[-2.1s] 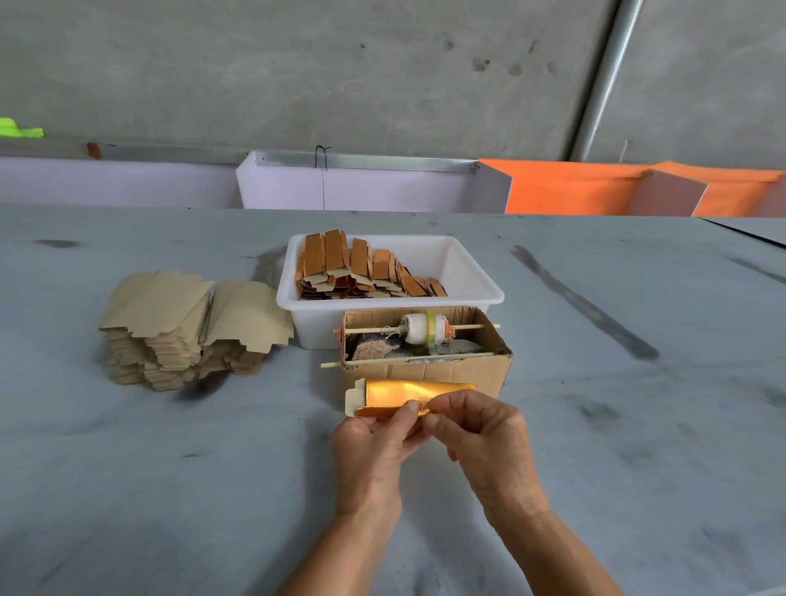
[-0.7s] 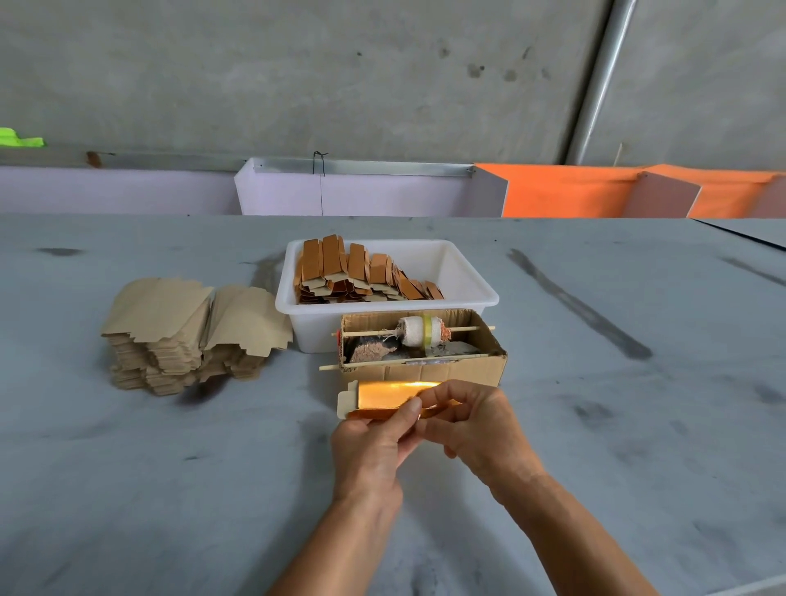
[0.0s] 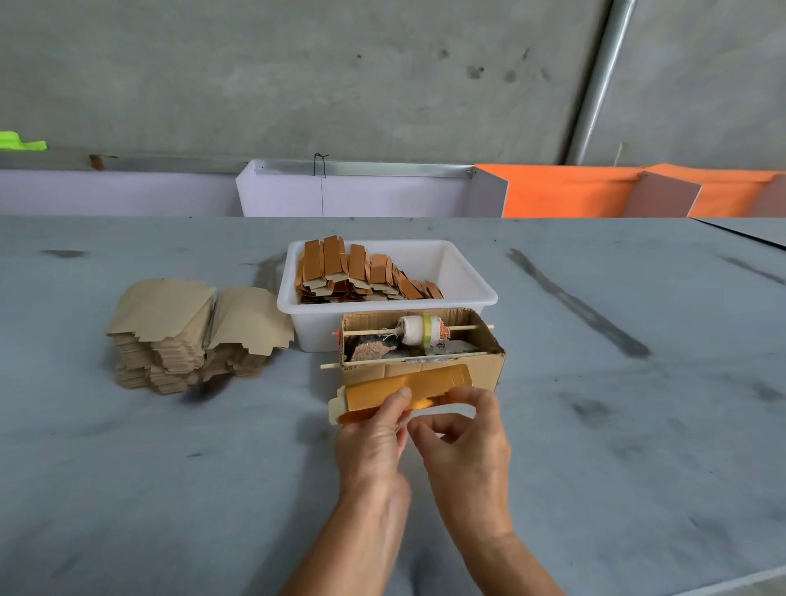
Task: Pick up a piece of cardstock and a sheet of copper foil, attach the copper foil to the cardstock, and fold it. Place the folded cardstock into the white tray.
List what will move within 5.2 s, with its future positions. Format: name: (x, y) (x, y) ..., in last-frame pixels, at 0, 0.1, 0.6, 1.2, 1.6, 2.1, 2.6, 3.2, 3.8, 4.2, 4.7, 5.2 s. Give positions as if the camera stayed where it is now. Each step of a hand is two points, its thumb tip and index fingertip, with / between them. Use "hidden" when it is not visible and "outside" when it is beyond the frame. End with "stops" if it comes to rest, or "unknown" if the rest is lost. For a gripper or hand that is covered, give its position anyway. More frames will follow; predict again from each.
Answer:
copper foil cardstock: (403, 392) (401, 389) (408, 396) (415, 408) (430, 410) (433, 410) (433, 399) (401, 296) (382, 249) (374, 259) (347, 244) hidden
left hand: (407, 390)/(393, 386) (405, 386)/(391, 386) (411, 394)/(390, 393) (421, 405)/(400, 405) (432, 419)/(419, 415) (424, 418)/(422, 417) (393, 414)/(387, 408) (375, 322)/(371, 322) (370, 284)/(369, 267) (359, 280)/(360, 262) (315, 292)/(323, 270) (207, 388)/(208, 343)
right hand: (412, 421)/(442, 398) (413, 419)/(450, 404) (413, 414)/(453, 398) (427, 433)/(432, 419) (430, 414)/(443, 421) (431, 408)/(452, 416) (437, 392)/(447, 394) (388, 324)/(389, 328) (394, 273)/(397, 261) (391, 269)/(386, 269) (335, 266)/(331, 265) (245, 350)/(240, 335)

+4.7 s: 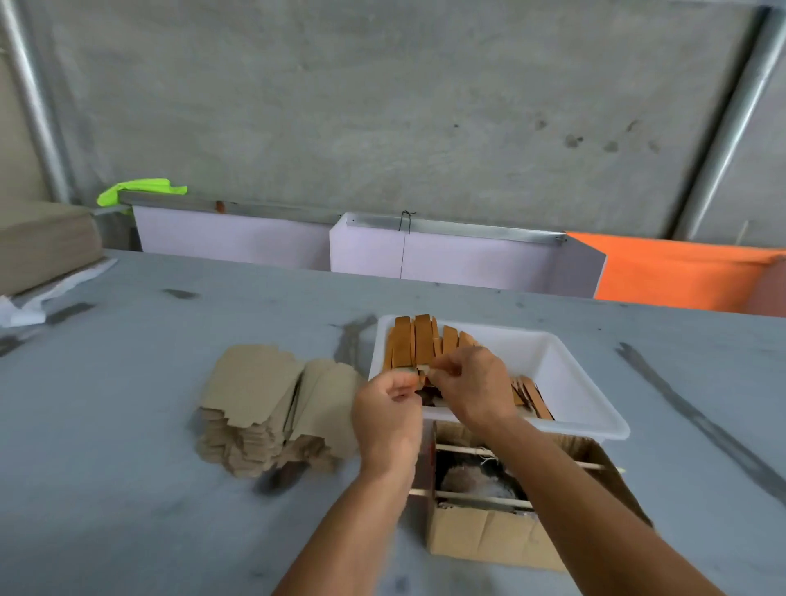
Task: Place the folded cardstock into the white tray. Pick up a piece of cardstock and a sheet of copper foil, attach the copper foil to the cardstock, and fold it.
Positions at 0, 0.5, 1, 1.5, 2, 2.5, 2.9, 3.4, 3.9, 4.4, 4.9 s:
copper foil cardstock: (329, 403) (333, 398) (333, 401) (329, 397) (393, 448) (515, 583) outside outside outside outside outside
left hand: (409, 395)/(423, 373) (281, 492)/(291, 444) (278, 507)/(282, 467) (282, 501)/(287, 465) (319, 432)/(310, 423) (439, 547)/(440, 546) outside outside outside outside outside
right hand: (434, 365)/(428, 362) (326, 451)/(322, 429) (341, 474)/(329, 459) (345, 487)/(329, 468) (428, 432)/(431, 453) (566, 570)/(564, 574) outside outside outside outside outside

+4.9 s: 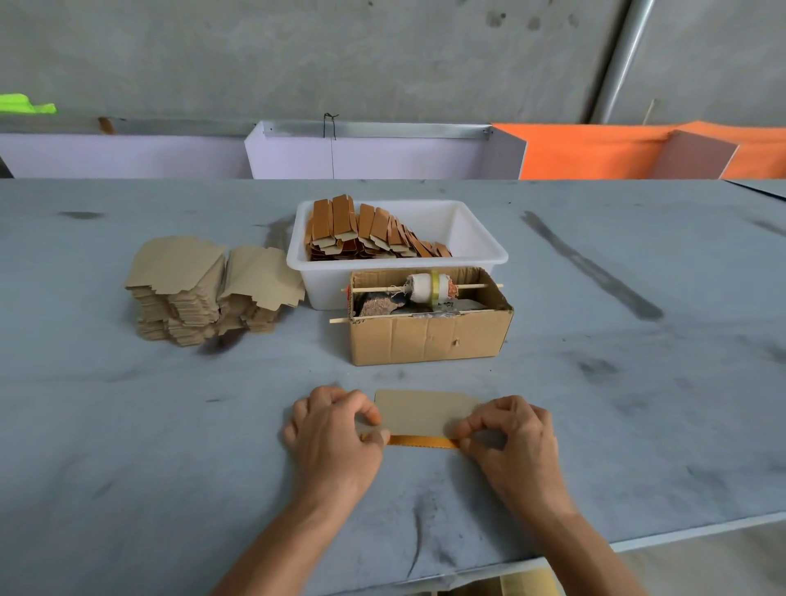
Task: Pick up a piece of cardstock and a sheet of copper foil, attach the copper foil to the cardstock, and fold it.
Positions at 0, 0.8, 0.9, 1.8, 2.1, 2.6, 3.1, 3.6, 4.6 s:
copper foil cardstock: (424, 418) (411, 413) (411, 413) (406, 417) (404, 417) (400, 418) (404, 416) (404, 418) (403, 381)
left hand: (382, 423)/(376, 421) (381, 470)/(396, 461) (371, 468)/(394, 460) (382, 389)/(379, 380) (381, 397)/(382, 387) (369, 379)/(386, 377) (357, 434)/(356, 440) (360, 468)/(365, 444) (360, 378)/(357, 375)
right hand: (461, 440)/(451, 440) (450, 452)/(427, 456) (456, 455)/(431, 462) (444, 388)/(438, 386) (431, 375)/(411, 361) (432, 384)/(417, 388) (457, 432)/(454, 437) (446, 425)/(431, 423) (451, 358)/(446, 358)

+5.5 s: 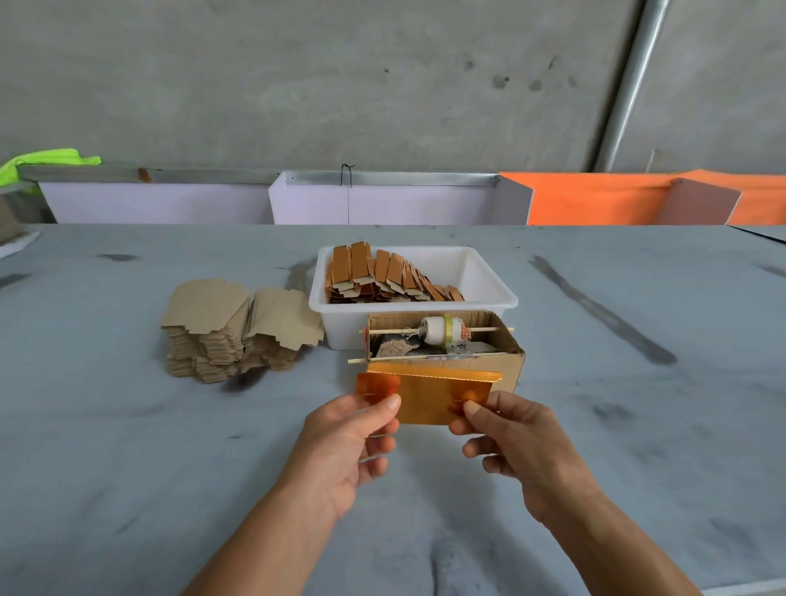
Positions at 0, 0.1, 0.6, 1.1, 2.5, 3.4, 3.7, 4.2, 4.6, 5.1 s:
copper foil cardstock: (430, 394) (432, 397) (423, 389) (424, 397) (422, 404) (435, 426) (435, 427) (441, 421) (436, 414) (422, 389)
left hand: (402, 399)/(395, 397) (405, 400)/(401, 399) (392, 394)/(393, 409) (400, 409)/(398, 413) (386, 404)/(394, 416) (410, 442)/(400, 416) (422, 453)/(415, 432) (424, 448)/(408, 421) (433, 429)/(423, 423) (419, 395)/(412, 393)
right hand: (464, 403)/(455, 412) (464, 404)/(458, 413) (463, 414)/(461, 417) (451, 421)/(468, 424) (457, 418)/(464, 417) (444, 450)/(440, 435) (438, 445)/(437, 444) (441, 428)/(453, 441) (443, 422)/(452, 429) (452, 402)/(453, 409)

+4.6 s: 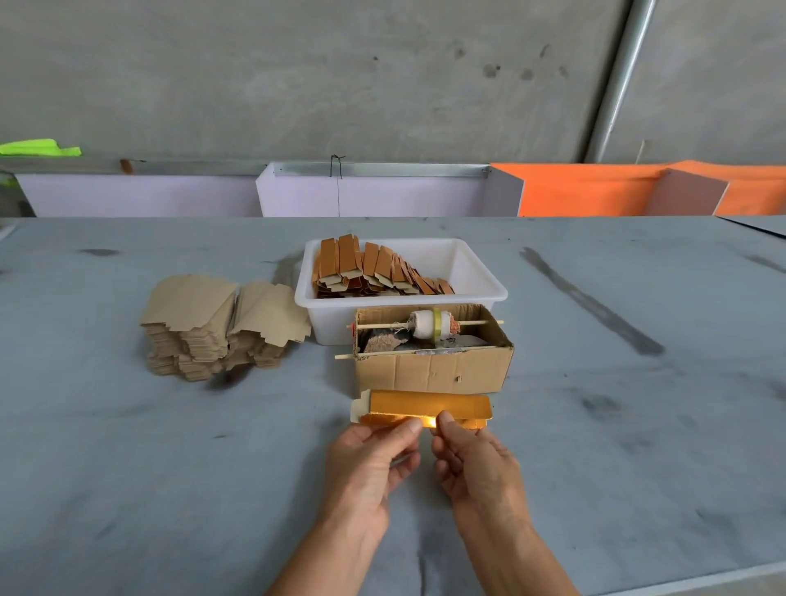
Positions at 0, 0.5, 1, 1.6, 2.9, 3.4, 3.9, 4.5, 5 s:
copper foil cardstock: (424, 409) (410, 384) (409, 385) (410, 385) (413, 388) (414, 389) (416, 381) stops
left hand: (421, 425)/(411, 418) (407, 391)/(400, 389) (405, 391)/(400, 389) (407, 392)/(400, 386) (411, 396)/(403, 390) (412, 396)/(404, 390) (416, 388)/(409, 386) (419, 385)/(411, 381) (418, 384)/(411, 377)
right hand: (432, 418)/(440, 424) (440, 397)/(442, 405) (449, 327)/(458, 324) (439, 345)/(451, 333) (437, 341)/(447, 330) (438, 345)/(448, 337) (441, 342)/(449, 338) (446, 340)/(453, 324) (448, 352)/(461, 340)

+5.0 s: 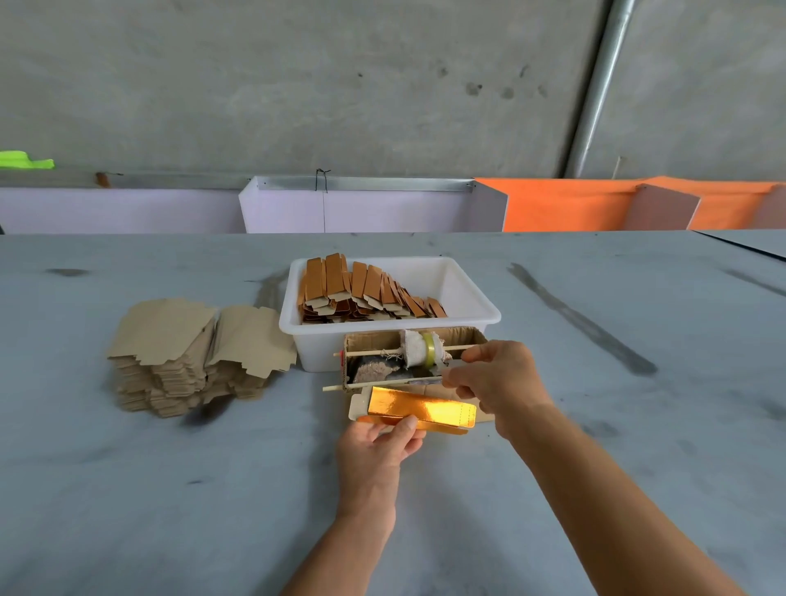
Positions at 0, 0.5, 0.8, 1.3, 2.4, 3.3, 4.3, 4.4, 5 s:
copper foil cardstock: (415, 409) (412, 409) (412, 409) (413, 410) (413, 412) (402, 422) (400, 428) (399, 429) (396, 434)
left hand: (412, 416)/(405, 409) (411, 417)/(403, 413) (411, 418)/(404, 413) (412, 419)/(406, 414) (414, 420)/(407, 417) (406, 430)/(404, 422) (404, 437)/(402, 431) (403, 438)/(403, 430) (409, 424)/(397, 428)
right hand: (443, 382)/(457, 370) (438, 394)/(458, 386) (440, 398)/(461, 392) (439, 400)/(461, 397) (449, 406)/(465, 408) (420, 443)/(423, 432) (407, 454)/(404, 434) (406, 456)/(404, 434) (405, 466)/(398, 437)

